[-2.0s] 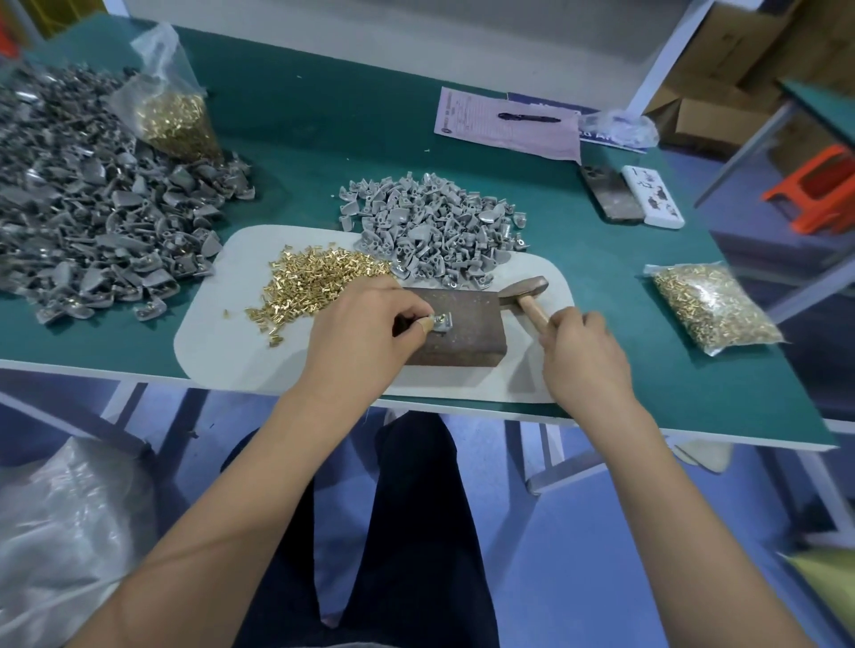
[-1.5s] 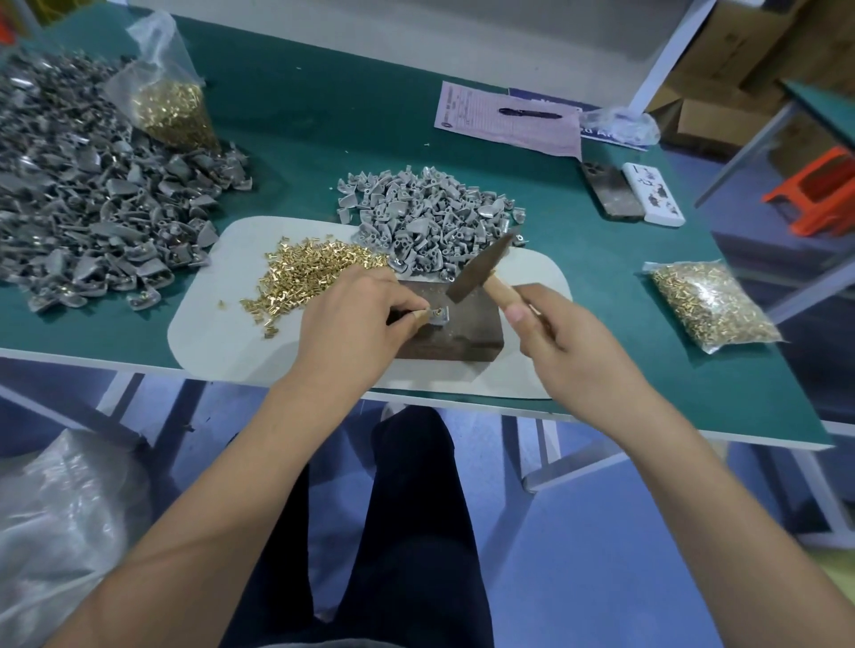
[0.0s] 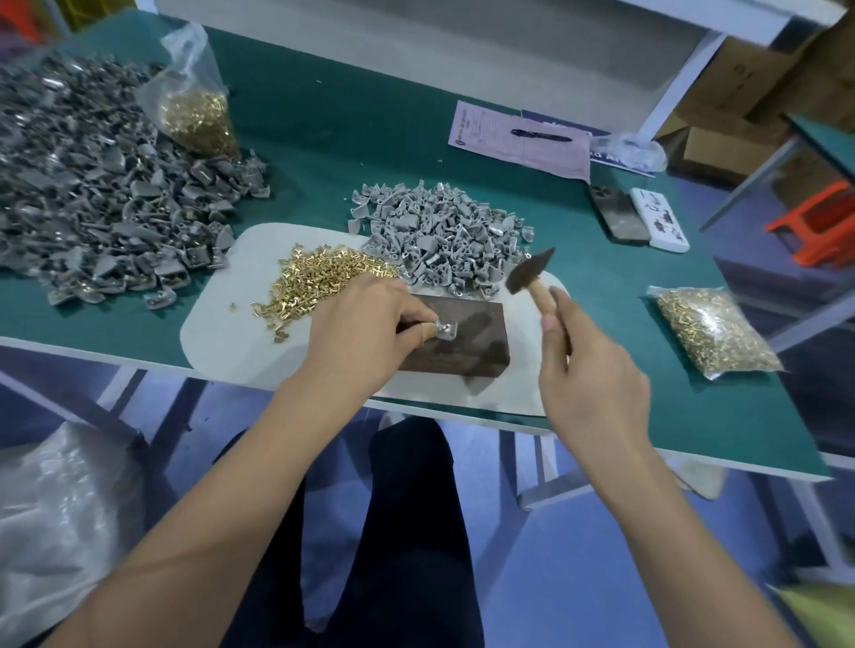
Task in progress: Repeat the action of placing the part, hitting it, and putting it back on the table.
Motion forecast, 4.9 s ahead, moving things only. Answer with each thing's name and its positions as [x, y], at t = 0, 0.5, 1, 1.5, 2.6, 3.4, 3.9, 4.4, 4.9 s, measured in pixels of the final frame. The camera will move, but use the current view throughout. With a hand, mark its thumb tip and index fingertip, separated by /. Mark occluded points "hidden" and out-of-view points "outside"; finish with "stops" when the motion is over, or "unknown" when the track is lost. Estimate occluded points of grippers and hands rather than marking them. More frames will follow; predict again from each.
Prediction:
wooden-handled hammer: [542, 297] [588, 393] stops
small gray plastic part: [446, 330] [414, 307] [173, 247] hidden hidden hidden hidden hidden hidden
small gray plastic part: hidden hidden hidden hidden hidden hidden hidden [446, 286] [438, 336]
left hand: [439, 319]/[435, 316] [404, 315]/[410, 311] [173, 257]/[161, 242] [173, 278]/[174, 255] [324, 315]/[326, 305] [461, 262]/[456, 260] [438, 245]/[433, 234] [450, 296]/[466, 270] [439, 340]/[445, 322]
right hand: [553, 318]/[548, 294] [429, 314]/[420, 304] [195, 241]/[186, 245] [170, 212]/[154, 209] [424, 307]/[413, 300] [487, 304]/[485, 307] [472, 309]/[472, 310] [504, 306]/[500, 306] [465, 340]/[461, 335]

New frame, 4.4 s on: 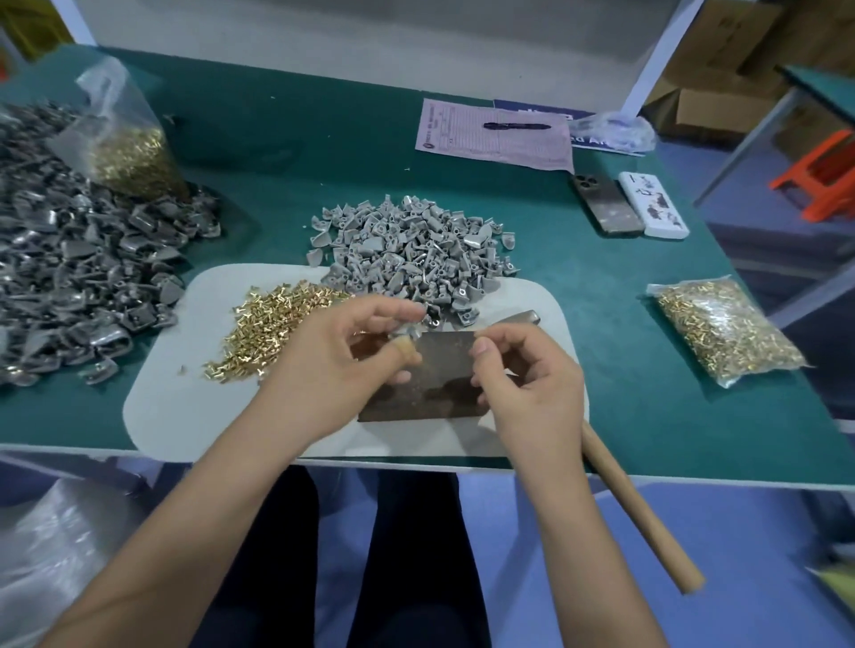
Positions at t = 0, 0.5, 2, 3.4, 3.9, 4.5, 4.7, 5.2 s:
wooden-handled hammer: [597, 454] [597, 454] [597, 454] [533, 375] [472, 389] [440, 389] [458, 377] [467, 374]
small gray plastic part: [407, 331] [409, 383] [400, 381] [411, 382] stops
left hand: [414, 341]/[428, 311] [410, 388]/[415, 366] [391, 385]/[396, 379] [400, 378]/[400, 374] [399, 373]/[402, 369] [403, 374]/[403, 378] [404, 376]/[405, 375] [401, 372]/[404, 368]
right hand: [479, 343]/[474, 345] [438, 388]/[431, 385] [416, 377]/[409, 377] [542, 384]/[558, 379] [511, 389]/[492, 406] [483, 391]/[477, 368] [491, 390]/[484, 359] [493, 388]/[486, 357]

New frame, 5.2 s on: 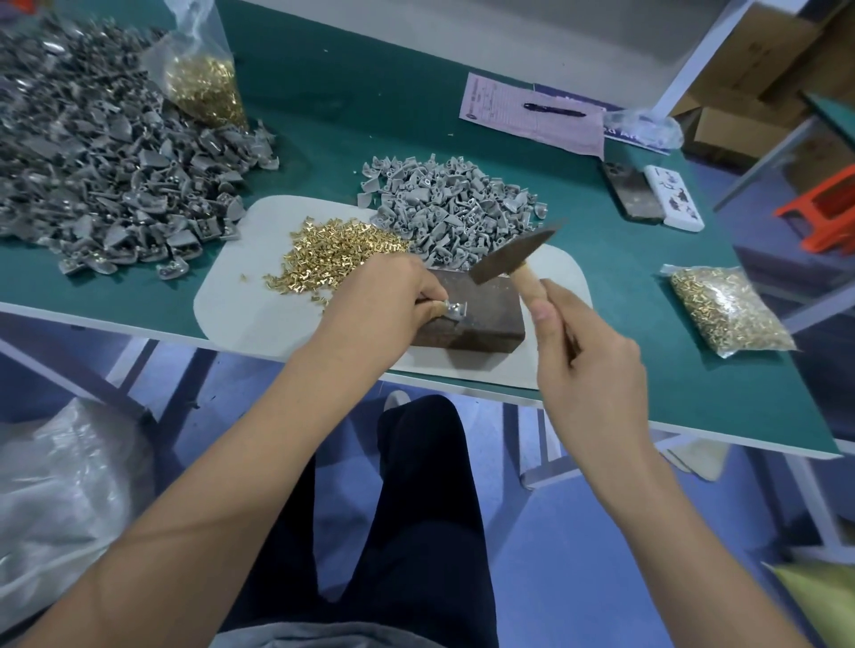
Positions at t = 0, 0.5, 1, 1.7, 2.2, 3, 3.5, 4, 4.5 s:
wooden-handled hammer: [526, 282] [576, 316] [618, 397] stops
small gray plastic part: [456, 311] [456, 312] [385, 291] [145, 212] hidden hidden hidden hidden hidden
left hand: [448, 298]/[450, 297] [448, 299]/[450, 297] [368, 297]/[377, 297] [126, 224]/[121, 208] [224, 288]/[245, 268] [415, 262]/[426, 271] [473, 247]/[476, 240] [460, 257]/[464, 249] [473, 249]/[484, 236]
right hand: [541, 305]/[531, 286] [593, 341]/[570, 308] [392, 290]/[392, 286] [166, 197]/[160, 206] [261, 203]/[256, 217] [425, 278]/[414, 263] [525, 280]/[513, 285] [546, 277]/[531, 316] [534, 281]/[516, 311]

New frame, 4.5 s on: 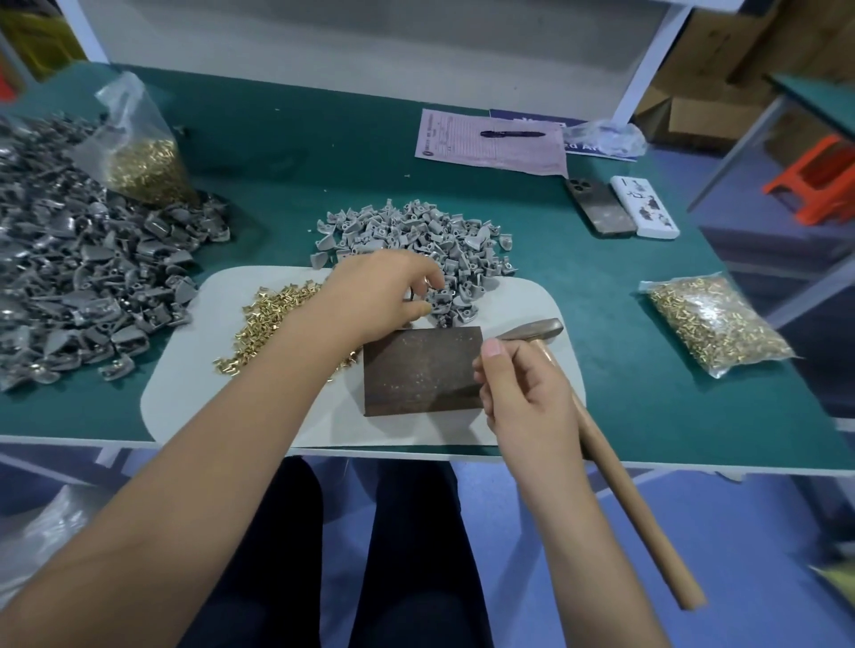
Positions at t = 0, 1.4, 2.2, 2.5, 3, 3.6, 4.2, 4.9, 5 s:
wooden-handled hammer: [597, 446] [597, 446] [597, 446] [597, 446] [597, 446] [597, 446] [545, 356] [468, 351] [472, 352]
left hand: [432, 300]/[442, 284] [441, 303]/[447, 296] [414, 357]/[423, 341] [415, 363]/[414, 357] [403, 372]/[404, 365] [411, 366]/[410, 358] [415, 361]/[413, 358] stops
right hand: [488, 340]/[474, 373] [493, 353]/[479, 378] [450, 351]/[446, 355] [432, 354]/[432, 356] [436, 358]/[422, 350] [433, 360]/[425, 359] [555, 360]/[565, 364] [478, 354]/[475, 377] [472, 361]/[476, 369]

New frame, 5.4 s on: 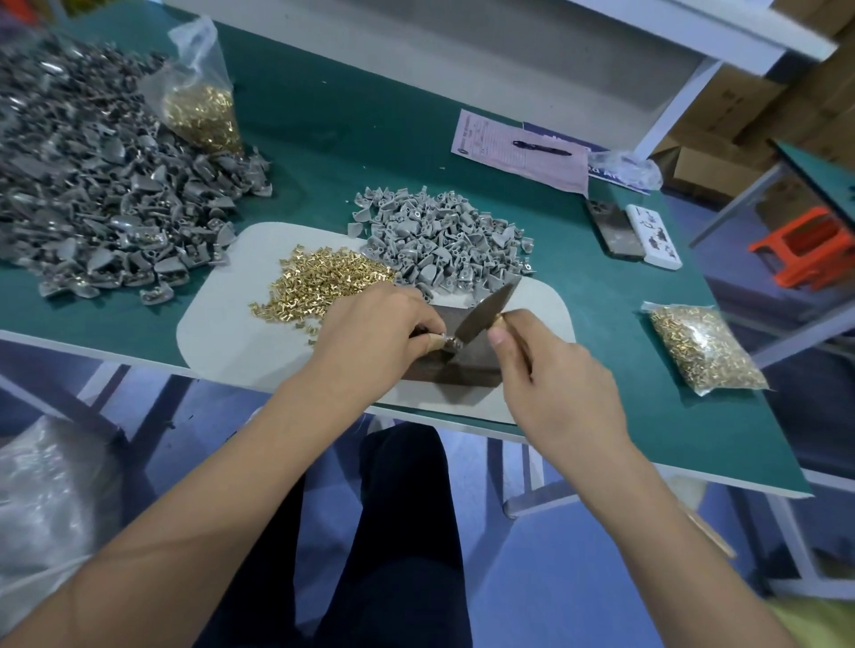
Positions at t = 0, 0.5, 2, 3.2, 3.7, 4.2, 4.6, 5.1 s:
wooden-handled hammer: [494, 321] [491, 324] [616, 437] stops
small gray plastic part: [452, 345] [446, 350] [267, 289] hidden hidden hidden hidden hidden
left hand: [447, 328]/[443, 324] [448, 333]/[445, 323] [264, 295]/[259, 287] [228, 315]/[238, 281] [279, 306]/[282, 307] [402, 299]/[411, 303] [483, 296]/[488, 298] [479, 296]/[467, 301]
right hand: [499, 330]/[501, 333] [490, 335]/[492, 340] [280, 285]/[275, 289] [279, 252]/[272, 259] [352, 278]/[342, 281] [406, 323]/[407, 297] [532, 316]/[522, 317] [538, 339]/[530, 342]

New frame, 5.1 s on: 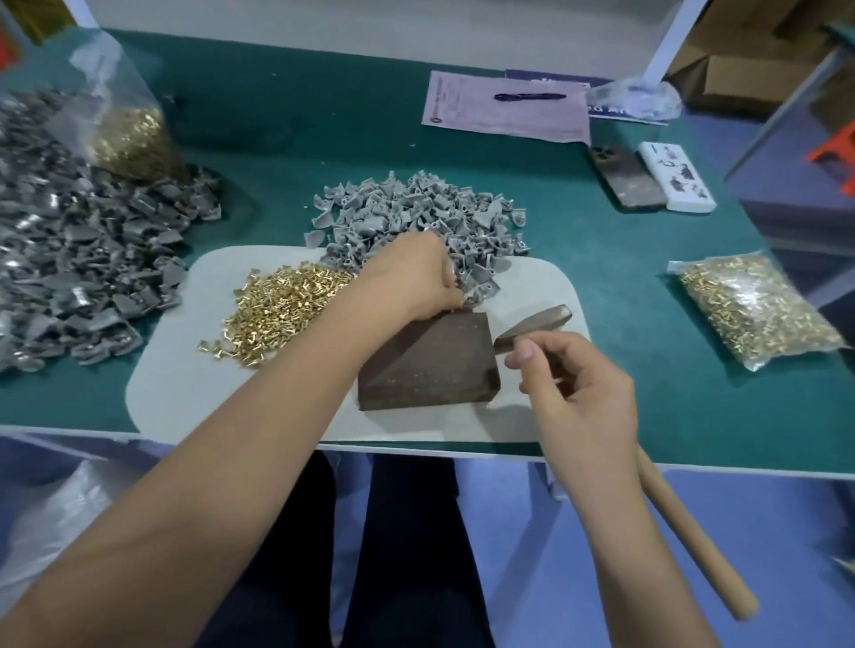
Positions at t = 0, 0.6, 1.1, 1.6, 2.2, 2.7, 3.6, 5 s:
small gray plastic part: hidden hidden hidden [410, 367] [411, 372] [417, 369] [444, 362] [425, 369]
left hand: [461, 294]/[447, 302] [433, 259]/[440, 266] [391, 337]/[400, 321] [403, 385]/[400, 376] [418, 379]/[421, 332] [395, 370]/[419, 353] [446, 368]/[435, 348] [418, 369]/[420, 348]
right hand: [527, 344]/[516, 351] [484, 351]/[473, 358] [462, 360]/[450, 359] [465, 366]/[454, 364] [476, 369]/[464, 364] [451, 365]/[440, 360] [474, 357]/[466, 351] [431, 357]/[419, 352]

